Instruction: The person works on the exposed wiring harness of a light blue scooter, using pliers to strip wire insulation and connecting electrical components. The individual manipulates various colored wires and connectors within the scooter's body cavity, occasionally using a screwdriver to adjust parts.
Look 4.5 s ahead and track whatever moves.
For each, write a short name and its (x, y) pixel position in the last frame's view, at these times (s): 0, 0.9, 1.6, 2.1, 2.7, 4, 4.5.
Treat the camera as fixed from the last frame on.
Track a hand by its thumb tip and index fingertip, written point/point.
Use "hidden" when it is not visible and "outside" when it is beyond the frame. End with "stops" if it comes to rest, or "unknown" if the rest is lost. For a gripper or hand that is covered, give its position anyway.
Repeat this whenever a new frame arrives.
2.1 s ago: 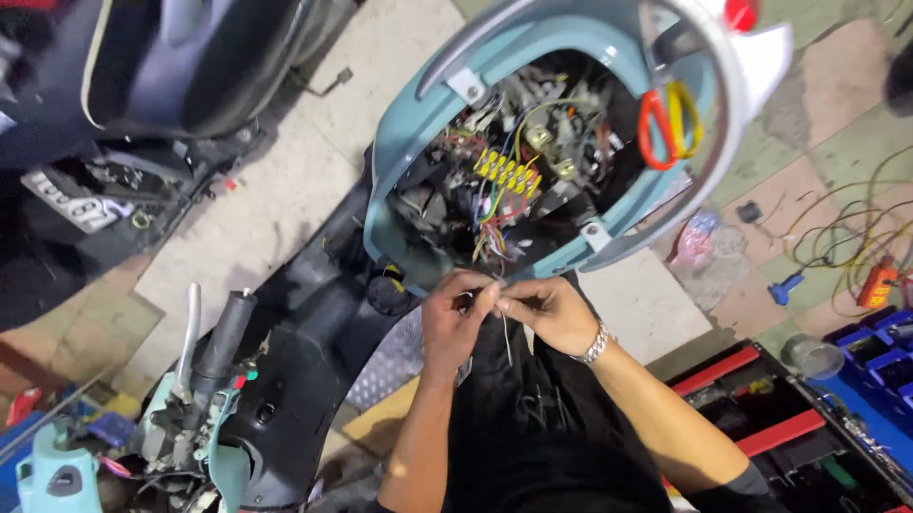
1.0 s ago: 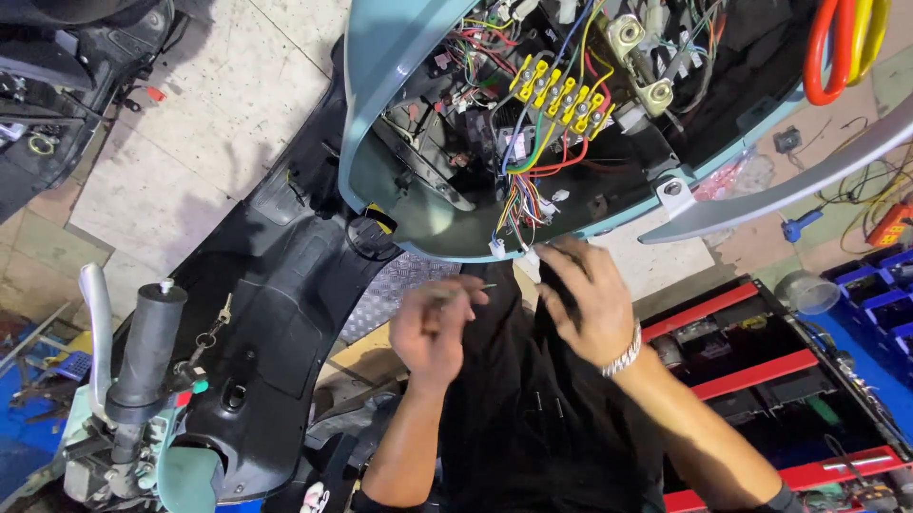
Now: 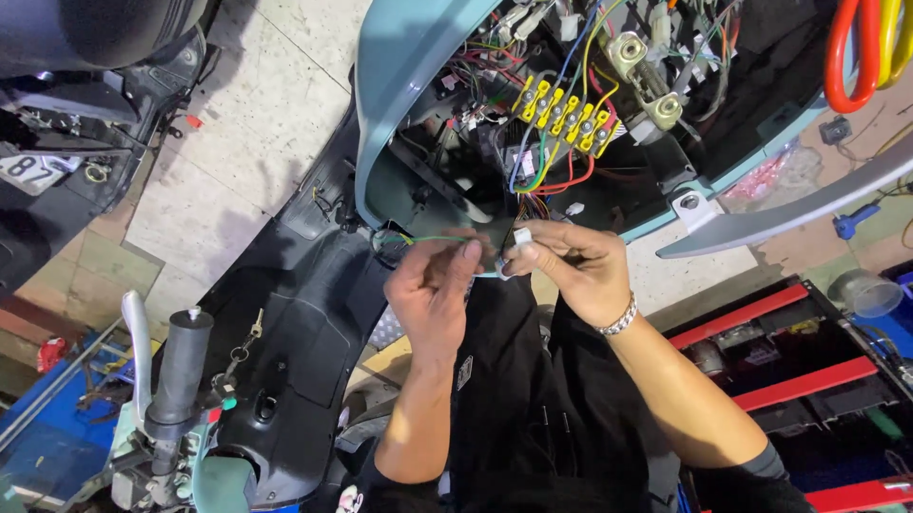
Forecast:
short green wire: (435, 238) (448, 220) (474, 252) (471, 265) (474, 272) (587, 147) (585, 105)
white plastic connector on multicolored wire bundle: (522, 238) (515, 249) (517, 254) (515, 255) (518, 253) (565, 196) (565, 196)
small white plastic socket connector: (568, 27) (568, 27) (568, 27) (568, 27) (568, 27) (568, 27) (579, 12)
left hand: (472, 245)/(469, 233) (495, 237)/(486, 227) (507, 242)/(498, 235) (504, 247)/(492, 237) (505, 248)/(500, 234) (532, 45)/(547, 31) (545, 10)/(552, 33)
right hand: (519, 250)/(514, 232) (513, 259)/(518, 242) (511, 259)/(513, 241) (513, 259)/(515, 244) (516, 257)/(518, 243) (592, 115)/(586, 117) (585, 89)/(594, 93)

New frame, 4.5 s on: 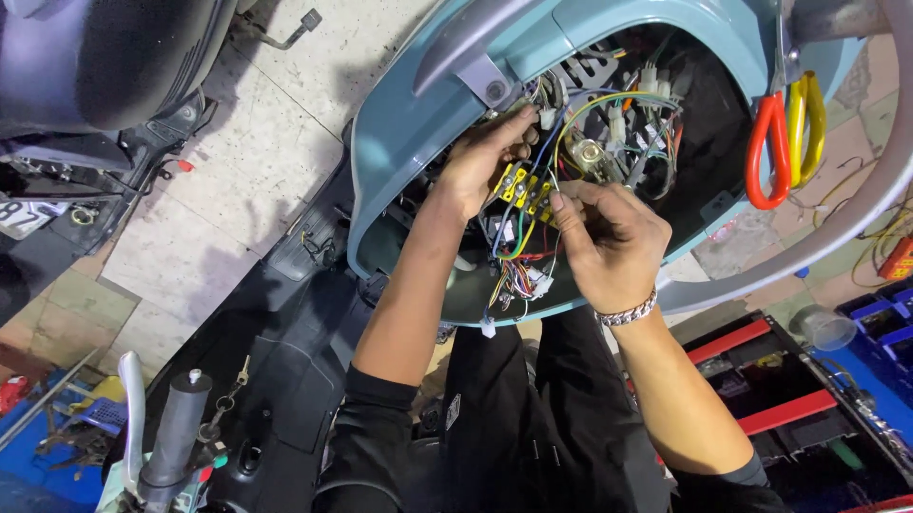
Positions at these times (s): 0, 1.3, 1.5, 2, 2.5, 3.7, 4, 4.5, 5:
short green wire: (553, 200) (542, 184) (540, 185) (538, 185) (537, 190) (515, 215) hidden hidden hidden
small white plastic socket connector: (548, 117) (544, 118) (542, 117) (546, 121) (550, 126) (529, 128) (529, 128) hidden hidden
left hand: (519, 115)/(526, 128) (540, 112)/(542, 124) (541, 110)/(542, 124) (544, 123)/(547, 130) (543, 126)/(549, 133) (404, 234)/(412, 220) (407, 358)/(411, 352) (378, 272)/(382, 265) (339, 385)/(352, 385)
right hand: (552, 191)/(560, 194) (546, 142)/(551, 160) (545, 144)/(549, 156) (543, 138)/(549, 140) (538, 145)/(543, 139) (551, 189)/(560, 167) (450, 381)/(441, 382) (407, 382)/(402, 378) (377, 408)/(375, 390)

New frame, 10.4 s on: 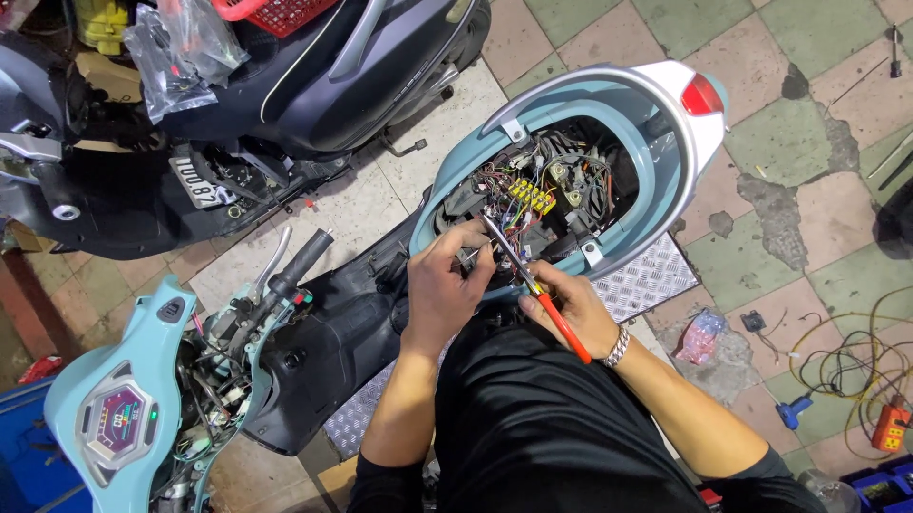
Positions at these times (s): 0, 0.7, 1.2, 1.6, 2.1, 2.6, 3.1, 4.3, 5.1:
red and yellow handled scissors: (538, 289) (539, 292) (539, 289) (565, 268) (635, 150) (653, 156) stops
short pinkish-brown wire: (481, 254) (481, 256) (483, 253) (493, 241) (497, 265) (488, 299) (515, 291) (535, 192) (536, 193)
left hand: (487, 243)/(486, 246) (489, 246)/(490, 248) (489, 245)/(489, 245) (491, 236)/(497, 231) (492, 256)/(497, 255) (478, 271)/(478, 272) (507, 266)/(503, 264) (520, 206)/(522, 203) (523, 206)/(524, 201)
right hand: (522, 293)/(516, 283) (524, 297)/(520, 293) (524, 295)/(521, 294) (548, 258)/(557, 251) (633, 160)/(650, 156) (618, 163)/(612, 158) (505, 286)/(505, 283) (540, 186)/(540, 192) (535, 187)/(538, 195)

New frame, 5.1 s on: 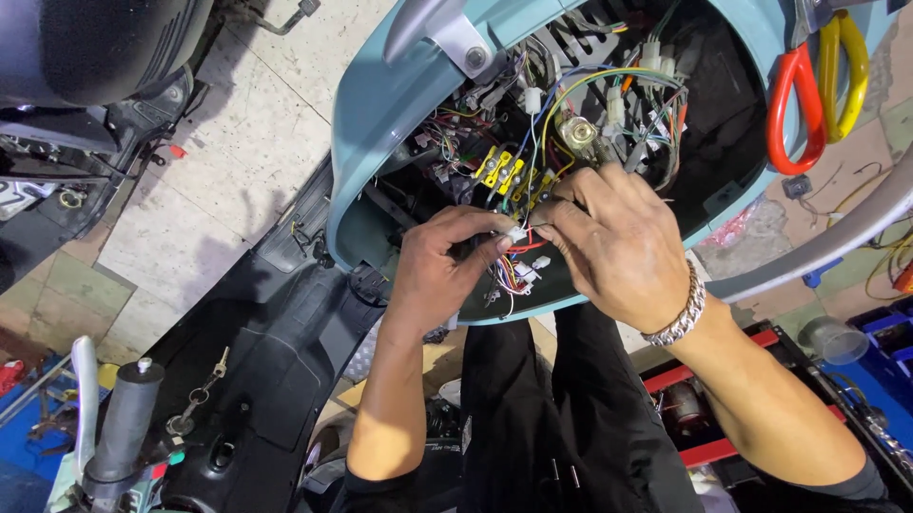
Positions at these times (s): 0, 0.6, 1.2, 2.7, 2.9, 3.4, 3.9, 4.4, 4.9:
short pinkish-brown wire: (538, 225) (532, 220) (565, 201) (557, 167) (552, 161) (550, 141) (550, 134) (551, 134) (540, 138)
white plastic connector on multicolored wire bundle: (516, 234) (515, 235) (513, 240) (535, 247) stops
left hand: (510, 239)/(511, 223) (507, 236)/(509, 223) (513, 253)/(507, 229) (527, 79)/(525, 94) (544, 76)/(529, 103) (524, 85)/(522, 118) (552, 97)/(529, 114) (539, 89)/(531, 119) (527, 88)/(524, 127)
right hand: (536, 220)/(543, 224) (530, 226)/(533, 227) (604, 208)/(590, 208) (557, 140)/(564, 135) (556, 136)/(560, 131) (557, 139)/(560, 140) (555, 140)/(562, 141) (554, 140)/(561, 141) (542, 143)/(553, 151)

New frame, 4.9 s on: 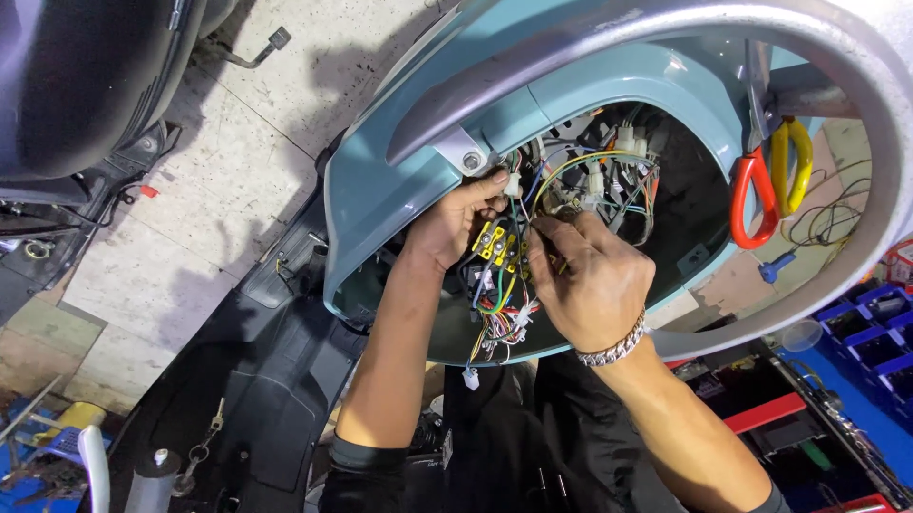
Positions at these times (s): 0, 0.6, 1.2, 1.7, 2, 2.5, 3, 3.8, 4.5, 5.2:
short pinkish-brown wire: (528, 225) (525, 227) (525, 226) (524, 224) (522, 224) (521, 217) (517, 219) (518, 215) (522, 222) (531, 258)
left hand: (511, 166)/(508, 193) (517, 165)/(507, 190) (516, 167)/(510, 192) (514, 173)/(519, 185) (513, 175)/(519, 185) (512, 174)/(513, 185) (512, 179)/(520, 182) (513, 179)/(514, 184) (497, 189)/(492, 189) (517, 324)/(511, 312)
right hand: (530, 231)/(540, 235) (529, 227)/(539, 232) (527, 230)/(539, 232) (523, 228)/(537, 229) (524, 225)/(536, 226) (525, 213)/(537, 212) (526, 212)/(536, 212) (528, 211)/(534, 208) (527, 213)/(530, 208) (541, 295)/(529, 291)

